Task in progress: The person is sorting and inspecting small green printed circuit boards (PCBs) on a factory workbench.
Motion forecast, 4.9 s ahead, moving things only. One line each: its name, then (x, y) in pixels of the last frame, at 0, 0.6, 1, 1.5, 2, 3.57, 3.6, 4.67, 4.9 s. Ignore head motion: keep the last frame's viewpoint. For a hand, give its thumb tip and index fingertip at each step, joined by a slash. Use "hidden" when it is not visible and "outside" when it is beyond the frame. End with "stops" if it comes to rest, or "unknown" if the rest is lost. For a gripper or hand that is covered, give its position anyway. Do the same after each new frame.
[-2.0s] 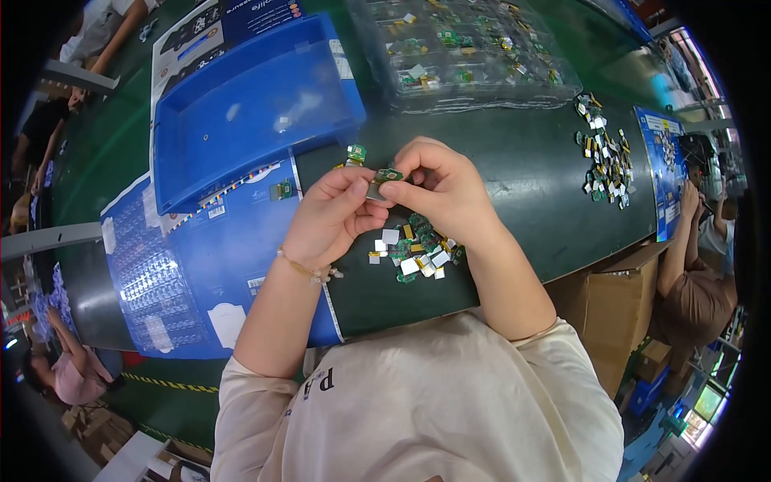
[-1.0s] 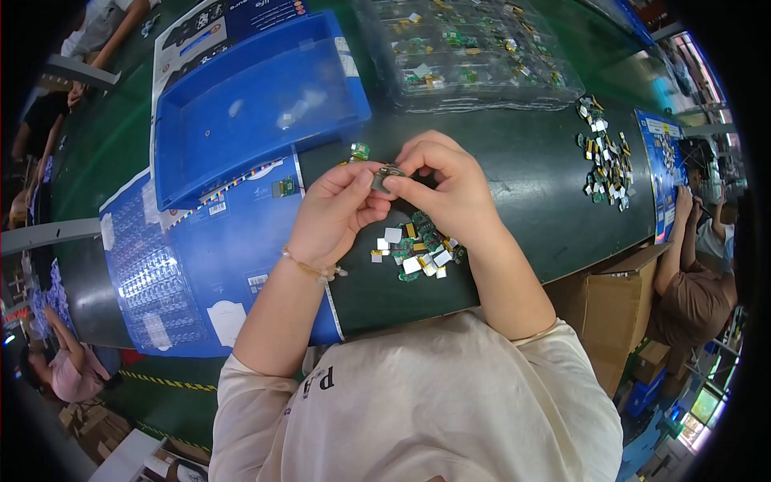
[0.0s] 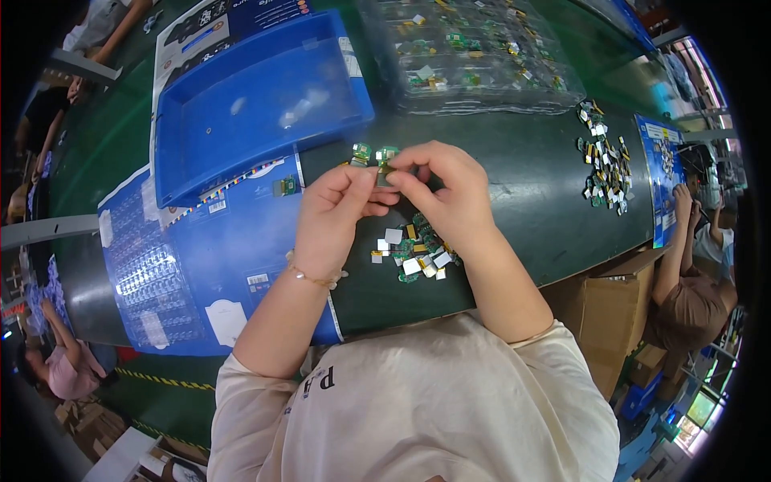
small green circuit board with silver square module: (385, 165) (381, 164) (387, 166) (372, 160) (372, 159) (382, 163) (379, 161) (368, 159) (373, 160)
left hand: (370, 178)/(379, 178) (373, 183)/(375, 167) stops
right hand: (396, 181)/(397, 163) (401, 174)/(407, 167) (400, 177)/(409, 173) (398, 179)/(393, 161) (395, 180)/(392, 164) (401, 187)/(408, 182) (399, 189)/(406, 184) (399, 180)/(390, 165) (398, 177)/(402, 166)

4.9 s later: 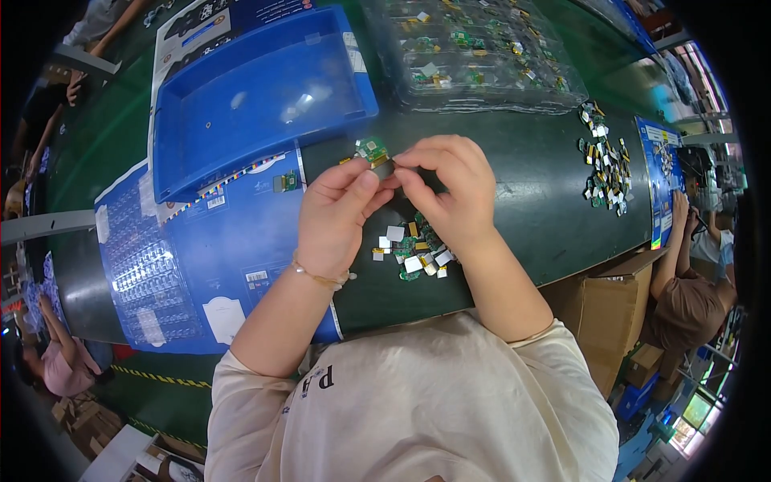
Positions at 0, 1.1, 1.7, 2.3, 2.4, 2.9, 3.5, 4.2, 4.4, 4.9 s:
small green circuit board with silver square module: (376, 157) (383, 161) (386, 161) (392, 164) (386, 162) (372, 156) (379, 159) (378, 157) (379, 157) (385, 159)
left hand: (366, 176)/(378, 161) (373, 180)/(375, 163) (378, 184)/(381, 164) (382, 185)/(382, 167) (379, 183)/(380, 166) (357, 170)/(376, 157) (360, 175)/(379, 163) (366, 174)/(377, 161) (370, 178)/(373, 162) (377, 186)/(377, 168)

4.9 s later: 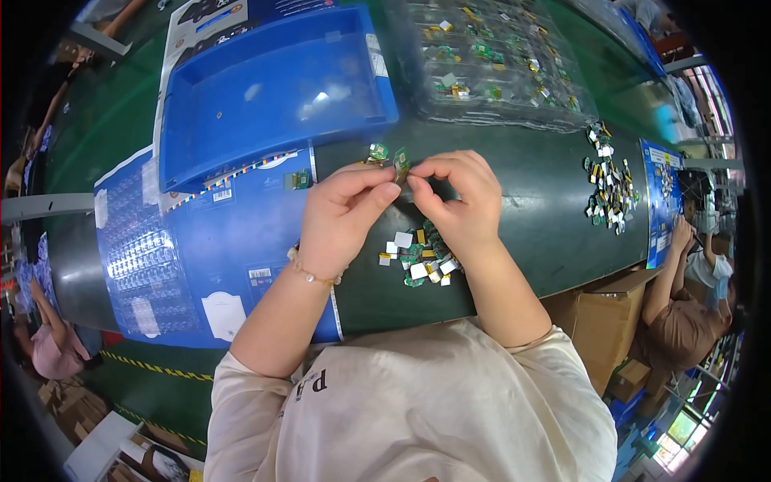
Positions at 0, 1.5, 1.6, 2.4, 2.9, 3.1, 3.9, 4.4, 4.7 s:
small green circuit board with silver square module: (401, 165) (383, 156) (382, 156) (381, 151) (375, 153) (378, 161) (381, 157) stops
small green circuit board with silver square module: hidden hidden hidden hidden hidden hidden hidden (411, 203) (418, 178)
left hand: (391, 192)/(392, 174) (369, 172)/(389, 155) (368, 172)/(388, 156) (369, 165)/(378, 152) (373, 165)/(371, 161) (368, 158)/(365, 150) (388, 173)/(395, 167) (405, 216)/(408, 220) (403, 182)/(414, 173)
right hand: (415, 180)/(424, 175) (405, 190)/(402, 167) (405, 190)/(401, 167) (416, 180)/(421, 173) (423, 173)/(433, 160) (430, 170)/(438, 155) (420, 242)/(406, 236) (418, 209)/(424, 209) (425, 187)/(433, 191)

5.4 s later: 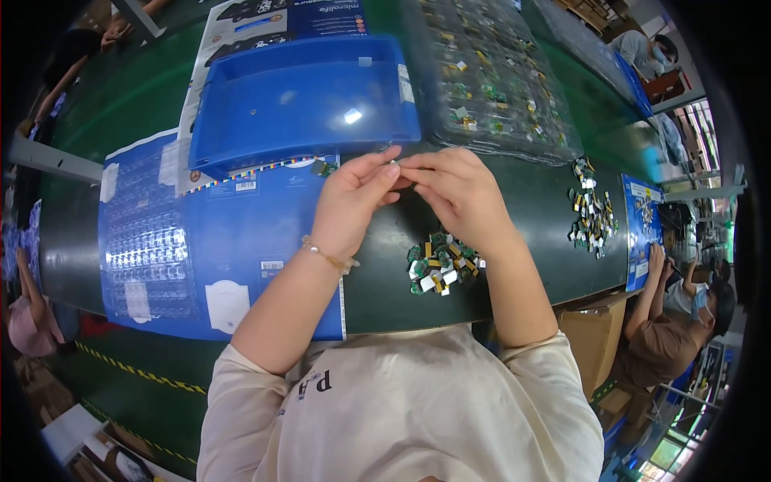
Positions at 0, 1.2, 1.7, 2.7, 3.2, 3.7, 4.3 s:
small green circuit board with silver square module: (396, 165) (422, 196) (418, 194) (419, 190) stops
left hand: (394, 167)/(399, 155) (400, 184)/(420, 187) (403, 188)/(408, 181) (397, 185)/(413, 184) (395, 184)/(410, 180) (395, 182)/(411, 180) (402, 189)/(406, 190)
right hand: (421, 188)/(411, 171) (437, 184)/(415, 171) (428, 202)/(427, 199) (419, 197)/(423, 198) (420, 195)/(431, 195) stops

